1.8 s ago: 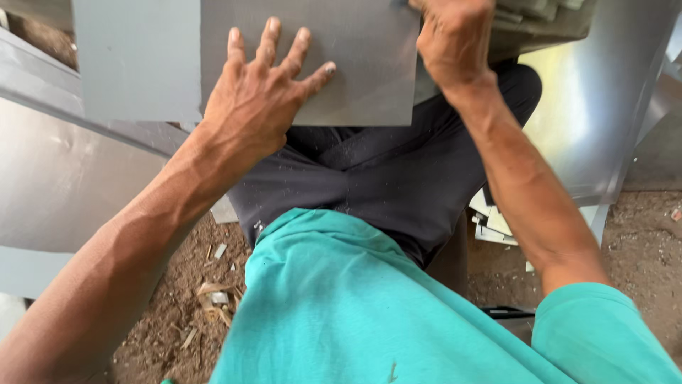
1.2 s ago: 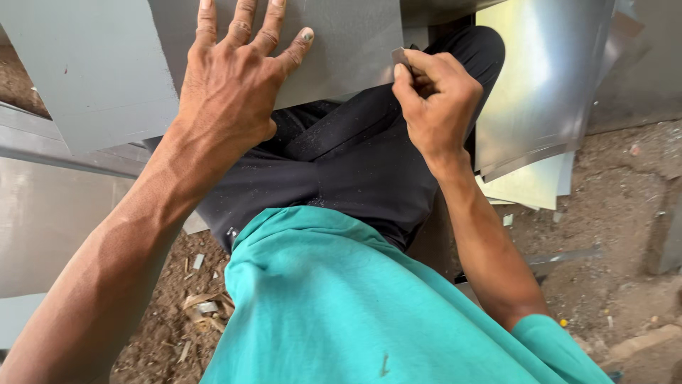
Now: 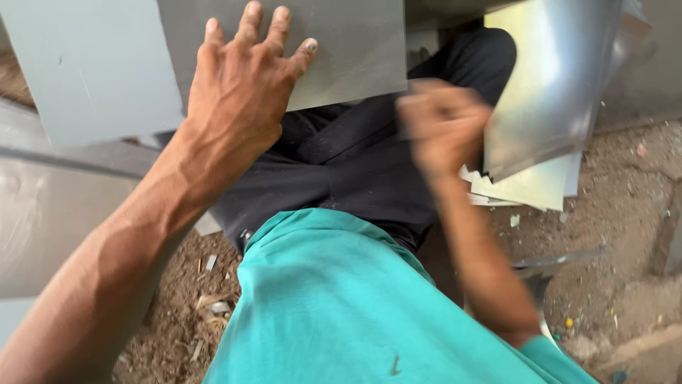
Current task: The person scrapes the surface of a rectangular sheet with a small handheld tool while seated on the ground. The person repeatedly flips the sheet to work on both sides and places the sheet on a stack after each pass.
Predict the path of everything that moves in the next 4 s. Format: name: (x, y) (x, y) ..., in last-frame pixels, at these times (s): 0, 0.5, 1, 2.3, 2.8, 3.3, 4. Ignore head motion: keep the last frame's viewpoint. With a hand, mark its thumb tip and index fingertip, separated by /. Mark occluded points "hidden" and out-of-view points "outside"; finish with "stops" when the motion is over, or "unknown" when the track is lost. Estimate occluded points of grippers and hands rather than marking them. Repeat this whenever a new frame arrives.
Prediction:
metal sheet with pale blue band: (208, 48) (138, 41) (186, 8) (52, 162) (17, 222) stops
plain gray metal sheet: hidden hidden hidden outside outside outside (200, 27)
small dark scraper: (405, 112) outside (417, 127) (242, 157) (269, 150) (420, 147) (415, 66)
left hand: (261, 87)/(307, 45) (204, 92)/(267, 56) (334, 196)/(326, 154) (123, 231)/(132, 232) (191, 157)/(193, 156) unknown
right hand: (401, 95)/(404, 85) (375, 7)/(352, 5) (409, 103)/(395, 105) (212, 166)/(219, 156) (246, 158)/(240, 148) (414, 151)/(413, 140) (425, 63)/(414, 58)

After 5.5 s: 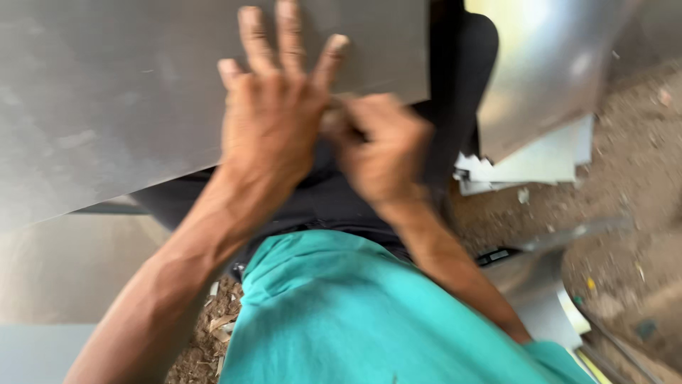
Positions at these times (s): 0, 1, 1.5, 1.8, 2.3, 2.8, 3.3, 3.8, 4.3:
plain gray metal sheet: (181, 80) (142, 70) (117, 50) (104, 40) (137, 45) (136, 78) (146, 58) (187, 69) (185, 79)
small dark scraper: (343, 117) (443, 115) (361, 128) (354, 92) (434, 79) (311, 63) (326, 195) (323, 111) (419, 86)
left hand: (293, 116)/(335, 40) (218, 121)/(285, 49) (236, 106)/(282, 47) (232, 110)/(277, 54) (195, 163)/(197, 58) (207, 160)/(239, 100) (220, 149)/(255, 85) (258, 138)/(293, 64) (256, 135)/(302, 68)
right hand: (368, 105)/(375, 102) (425, 105)/(428, 94) (372, 50)/(348, 50) (363, 88)/(344, 84) (435, 76)/(426, 47) (320, 63)/(304, 66) (339, 158)/(336, 164) (335, 109)/(341, 106) (438, 84)/(427, 78)

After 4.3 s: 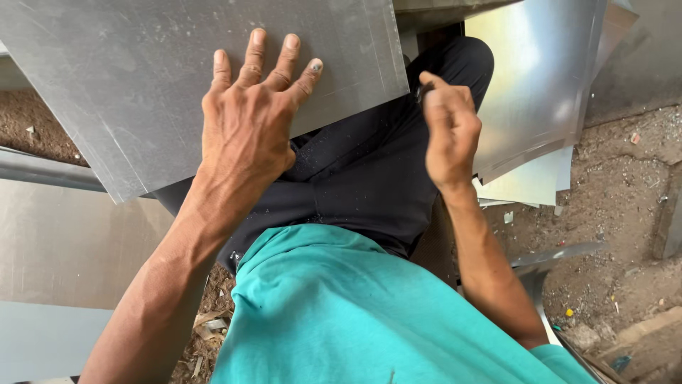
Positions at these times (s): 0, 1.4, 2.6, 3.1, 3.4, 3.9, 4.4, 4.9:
plain gray metal sheet: (208, 69) (128, 72) (119, 53) (180, 83) (189, 87) (200, 92) (210, 83) (204, 90)
small dark scraper: (423, 94) (329, 26) (365, 70) (402, 122) (412, 118) (428, 113) (427, 86) (433, 107)
left hand: (270, 125)/(320, 66) (225, 128)/(259, 72) (242, 123)/(286, 58) (275, 113)/(320, 38) (270, 132)/(317, 57) (300, 116)/(335, 37) (302, 110)/(342, 37) (303, 110)/(339, 40)
right hand: (440, 93)/(431, 87) (347, 43)/(331, 34) (383, 69)/(365, 72) (403, 148)/(404, 152) unknown

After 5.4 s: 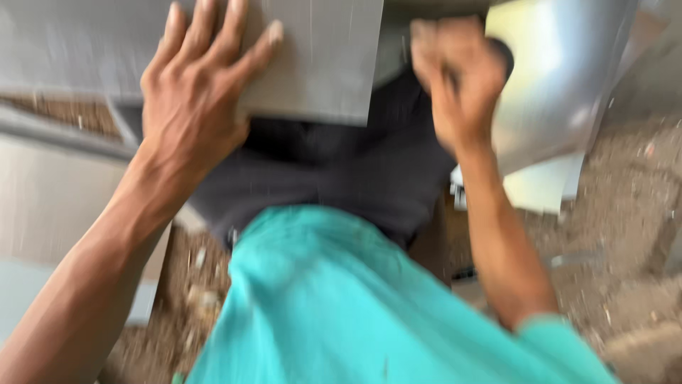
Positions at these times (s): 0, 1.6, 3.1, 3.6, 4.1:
plain gray metal sheet: (170, 48) (174, 68) (198, 59) (150, 55) (146, 57)
small dark scraper: (426, 53) hidden (320, 112) (380, 49) (338, 3)
left hand: (232, 82)/(286, 26) (215, 136)/(243, 63) (254, 112)/(283, 35) (177, 128)/(225, 60) (193, 135)/(222, 57)

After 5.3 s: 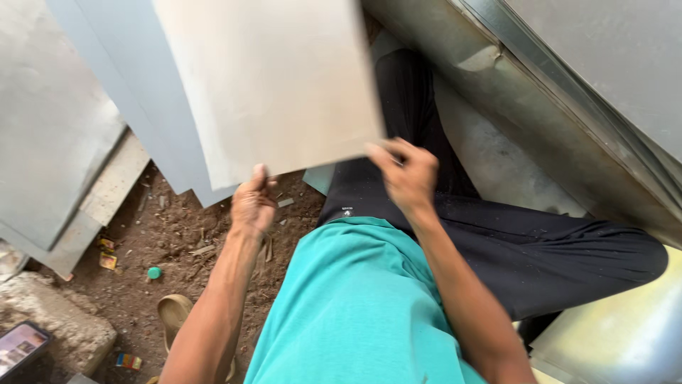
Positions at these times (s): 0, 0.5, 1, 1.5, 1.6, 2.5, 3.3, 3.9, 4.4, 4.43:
plain gray metal sheet: (272, 75) (346, 111) stops
scratched gray metal sheet: (618, 53) (618, 53) (550, 61) (504, 67) (506, 67) (529, 94) (519, 101) (502, 108) (514, 86) (511, 80)
small dark scraper: (394, 156) (440, 193) (557, 271) outside outside (635, 289) (633, 293) (637, 283) (593, 275) (600, 262)
left hand: (264, 147)/(264, 154) (421, 96)/(413, 102) unknown
right hand: (369, 143)/(378, 158) (429, 186)/(420, 177) (551, 268)/(556, 259) outside outside (623, 289)/(626, 291) (653, 305)/(645, 289) (627, 283)/(638, 280) (604, 269)/(613, 263) (611, 264)/(621, 257)

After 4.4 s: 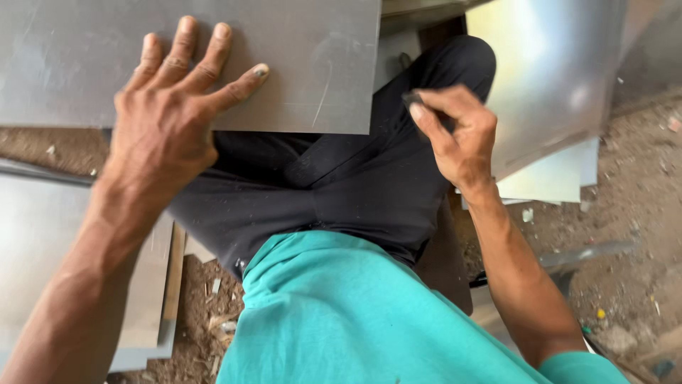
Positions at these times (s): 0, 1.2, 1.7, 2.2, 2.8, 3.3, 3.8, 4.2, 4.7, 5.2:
scratched gray metal sheet: (170, 59) (204, 88) (161, 102) (164, 127) (186, 110) (182, 105) (180, 114) (154, 123) (109, 128) (110, 114)
small dark scraper: (420, 105) (465, 107) (300, 22) (332, 58) (367, 98) (417, 100) (390, 110) (348, 132) (268, 56) (293, 186)
left hand: (220, 126)/(275, 62) (149, 190)/(209, 127) (206, 164)/(241, 114) (217, 170)/(247, 120) (224, 159)/(257, 89) (226, 149)/(265, 90) (222, 142)/(263, 87) (190, 156)/(236, 92) (202, 146)/(221, 89) (196, 156)/(222, 101)
right hand: (429, 96)/(429, 84) (465, 94)/(450, 76) (316, 26)/(306, 33) (327, 93)/(324, 104) (345, 107)/(344, 100) (426, 105)/(416, 88) (384, 120)/(390, 104) (338, 134)/(344, 132) (293, 77)/(277, 76) (304, 159)/(284, 159)

